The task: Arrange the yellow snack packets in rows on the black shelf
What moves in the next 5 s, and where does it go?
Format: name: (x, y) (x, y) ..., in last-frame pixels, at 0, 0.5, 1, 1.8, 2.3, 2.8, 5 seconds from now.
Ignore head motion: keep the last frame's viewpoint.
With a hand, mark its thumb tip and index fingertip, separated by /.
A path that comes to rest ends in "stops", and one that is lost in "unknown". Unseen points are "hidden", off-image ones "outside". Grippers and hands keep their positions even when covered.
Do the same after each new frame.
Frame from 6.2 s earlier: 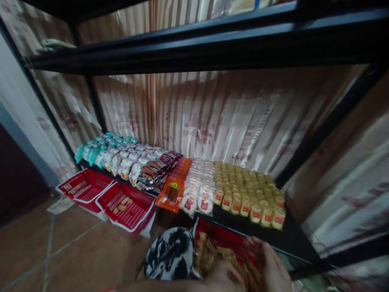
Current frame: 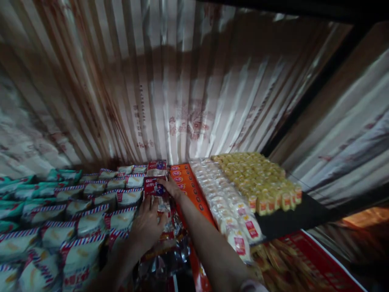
left hand: (164, 212)/(158, 199) (165, 213)/(158, 199) (164, 213)/(157, 199) (164, 214)/(157, 199) (164, 215)/(157, 200) (165, 215)/(157, 199) (218, 234)/(207, 219)

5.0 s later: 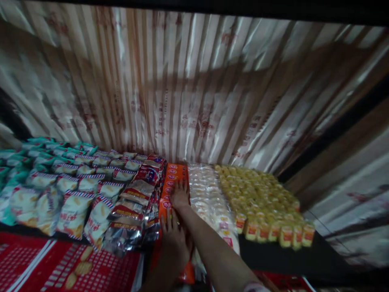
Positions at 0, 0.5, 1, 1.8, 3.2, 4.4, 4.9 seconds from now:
right hand: (173, 191)/(177, 181) (172, 186)/(175, 179) (169, 186)/(173, 178) (265, 287)/(254, 272) unknown

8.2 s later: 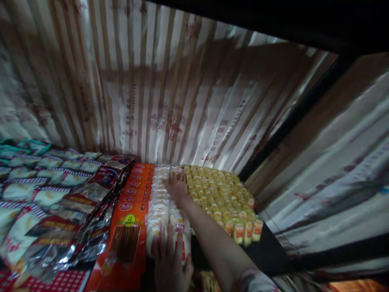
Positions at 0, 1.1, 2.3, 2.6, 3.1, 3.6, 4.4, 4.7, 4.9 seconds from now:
left hand: (191, 252)/(182, 230) (189, 252)/(183, 231) (190, 255)/(182, 233) (191, 255)/(182, 235) (185, 257)/(181, 239) (185, 257)/(180, 237) (182, 261)/(176, 242) (181, 258)/(178, 243) (182, 261)/(182, 241)
right hand: (164, 180)/(173, 173) (161, 180)/(170, 172) (169, 191)/(171, 184) (169, 193)/(171, 187) (169, 192)/(169, 189) (169, 194)/(171, 188) (170, 203)/(171, 194) (170, 206)/(171, 195) (183, 210)/(180, 198)

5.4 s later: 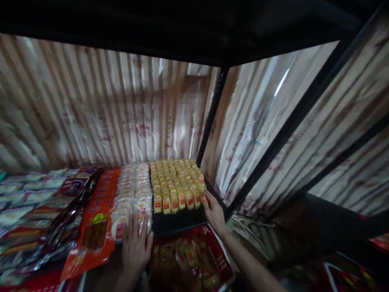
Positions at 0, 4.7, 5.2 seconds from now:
left hand: (148, 231)/(148, 214) (173, 202)/(170, 190) (171, 202)/(170, 189)

